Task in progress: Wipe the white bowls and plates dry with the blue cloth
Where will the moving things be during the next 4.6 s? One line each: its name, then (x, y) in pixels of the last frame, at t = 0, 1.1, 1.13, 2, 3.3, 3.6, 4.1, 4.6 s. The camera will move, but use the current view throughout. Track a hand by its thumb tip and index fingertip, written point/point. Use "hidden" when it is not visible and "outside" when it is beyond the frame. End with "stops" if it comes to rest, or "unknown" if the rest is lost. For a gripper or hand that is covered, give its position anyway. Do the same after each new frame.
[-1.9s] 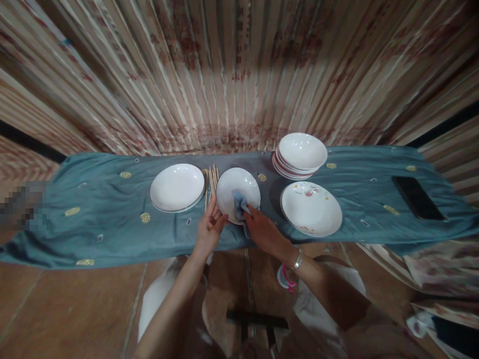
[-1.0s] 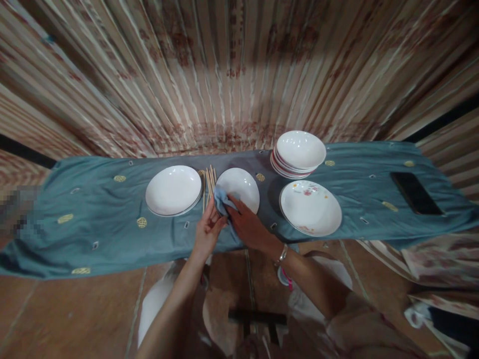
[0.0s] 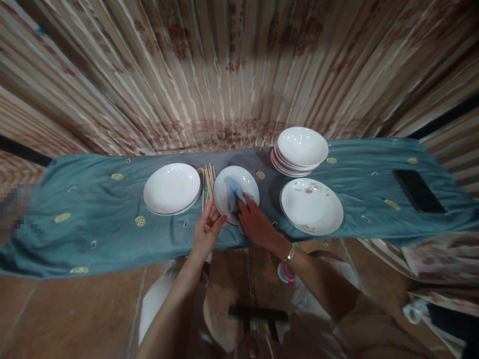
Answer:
blue cloth: (234, 191) (220, 192) (220, 192) (234, 176) (243, 198) (237, 206) (225, 202) (223, 186)
right hand: (239, 214)/(234, 200) (228, 212)/(216, 196) (228, 211)/(217, 195) (239, 192)/(234, 180) (247, 216)/(246, 213) (243, 223)/(239, 221) (226, 221)/(227, 216) (221, 205)/(215, 199)

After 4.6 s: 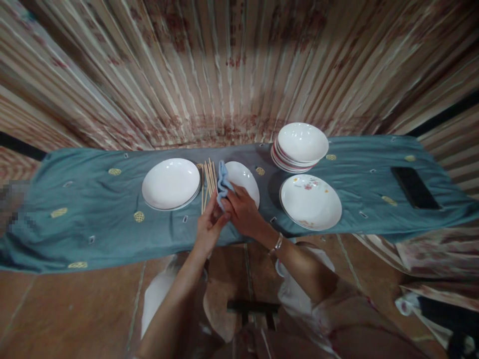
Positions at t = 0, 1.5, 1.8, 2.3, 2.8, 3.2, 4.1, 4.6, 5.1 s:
blue cloth: (223, 182) (228, 169) (233, 169) (241, 176) (236, 187) (227, 189) (227, 172) (240, 173) (238, 186)
right hand: (221, 201)/(215, 194) (224, 188)/(226, 169) (230, 187)/(231, 170) (239, 198)/(240, 182) (237, 208)/(233, 191) (236, 209)/(224, 192) (229, 191)/(225, 174) (240, 195)/(236, 179) (240, 208)/(234, 193)

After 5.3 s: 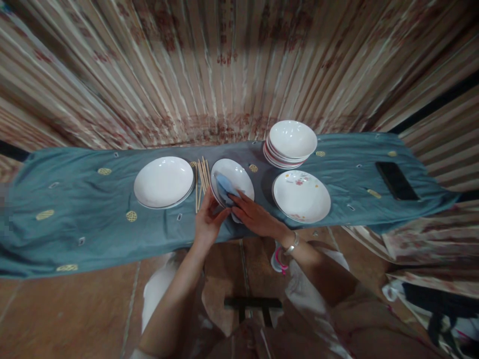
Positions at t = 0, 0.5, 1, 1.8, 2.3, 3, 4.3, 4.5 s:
white shallow bowl: (232, 185) (232, 184) (233, 177) (231, 192) (225, 193) (227, 184) (221, 187) (221, 186)
blue cloth: (226, 188) (223, 189) (247, 183) (258, 176) (249, 155) (210, 184) (244, 165) (247, 167)
left hand: (230, 209)/(211, 184) (229, 207)/(211, 182) (225, 202)/(208, 182) (199, 192)/(204, 193) (200, 195)/(201, 197) (210, 197)/(206, 201) (203, 193)/(204, 194) (203, 192)/(205, 194)
right hand: (233, 209)/(224, 196) (234, 212)/(223, 204) (244, 191)/(238, 184) (253, 181)/(249, 176) (248, 170)/(245, 164) (211, 208)/(207, 198) (237, 184)/(242, 164) (236, 186)/(244, 167)

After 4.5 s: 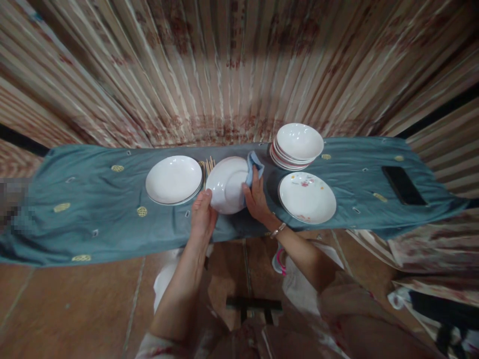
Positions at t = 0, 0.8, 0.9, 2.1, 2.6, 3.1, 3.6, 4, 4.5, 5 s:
white shallow bowl: (229, 184) (230, 186) (230, 186) (228, 188) (229, 186) (234, 183) (240, 185) (240, 188) stops
blue cloth: (254, 167) (251, 166) (251, 167) (241, 202) (226, 205) (221, 196) (220, 179) (220, 179) (224, 169) (237, 160)
left hand: (213, 189)/(213, 191) (215, 189)/(216, 183) (214, 190)/(216, 184) (209, 186)/(213, 180) (206, 185)/(215, 180) (204, 185)/(216, 186) (217, 187)/(220, 179) (228, 200)/(223, 189) (232, 205)/(228, 190) (232, 206)/(228, 192)
right hand: (243, 185)/(251, 167) (243, 183)/(248, 167) (243, 185)/(249, 169) (230, 229)/(237, 204) (225, 231)/(224, 215) (222, 217)/(216, 206) (223, 196)/(218, 186) (225, 192)/(219, 182) (226, 181)/(221, 172) (241, 171)/(236, 161)

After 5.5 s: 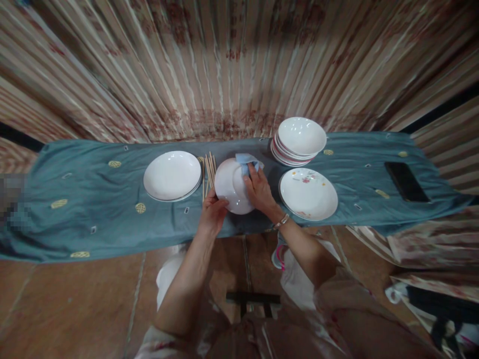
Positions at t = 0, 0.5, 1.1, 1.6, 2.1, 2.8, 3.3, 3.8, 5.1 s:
blue cloth: (248, 163) (248, 175) (228, 184) (230, 174) (235, 167) (220, 172) (230, 155) (243, 158) (241, 189)
left hand: (229, 202)/(224, 189) (228, 200)/(222, 178) (232, 199)/(224, 186) (230, 199)/(224, 185) (231, 201)/(225, 182) (232, 201)/(226, 187) (231, 202)/(226, 189) (231, 202)/(226, 188) (229, 197)/(222, 187)
right hand: (245, 178)/(246, 163) (243, 190)/(243, 175) (227, 205)/(227, 195) (227, 197)/(227, 186) (233, 186)/(232, 169) (222, 191)/(220, 184) (232, 170)/(228, 159) (244, 169)/(243, 157) (234, 212)/(236, 192)

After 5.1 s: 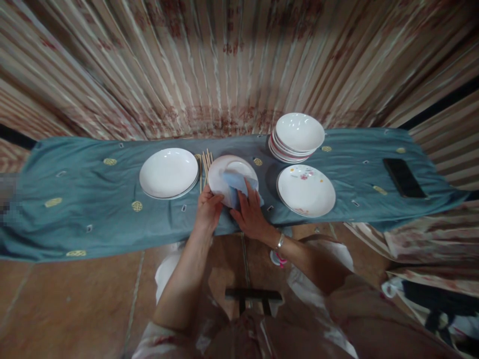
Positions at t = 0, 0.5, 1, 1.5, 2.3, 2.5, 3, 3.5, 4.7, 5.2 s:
blue cloth: (238, 186) (227, 190) (221, 175) (228, 165) (241, 162) (242, 165) (244, 177) (233, 188) (214, 166) (231, 153)
left hand: (226, 195)/(219, 184) (226, 197)/(218, 187) (228, 196)/(221, 183) (230, 197)/(222, 177) (228, 196)/(223, 183) (228, 196)/(223, 183) (227, 195)/(221, 182) (227, 195)/(220, 184) (235, 199)/(227, 184) (235, 199)/(228, 184)
right hand: (231, 209)/(233, 189) (223, 218)/(225, 202) (221, 197)/(221, 185) (227, 182)/(225, 166) (240, 180)/(242, 165) (239, 184)/(243, 169) (237, 198)/(244, 180) (228, 214)/(231, 193) (216, 181)/(214, 175) (234, 157)/(229, 151)

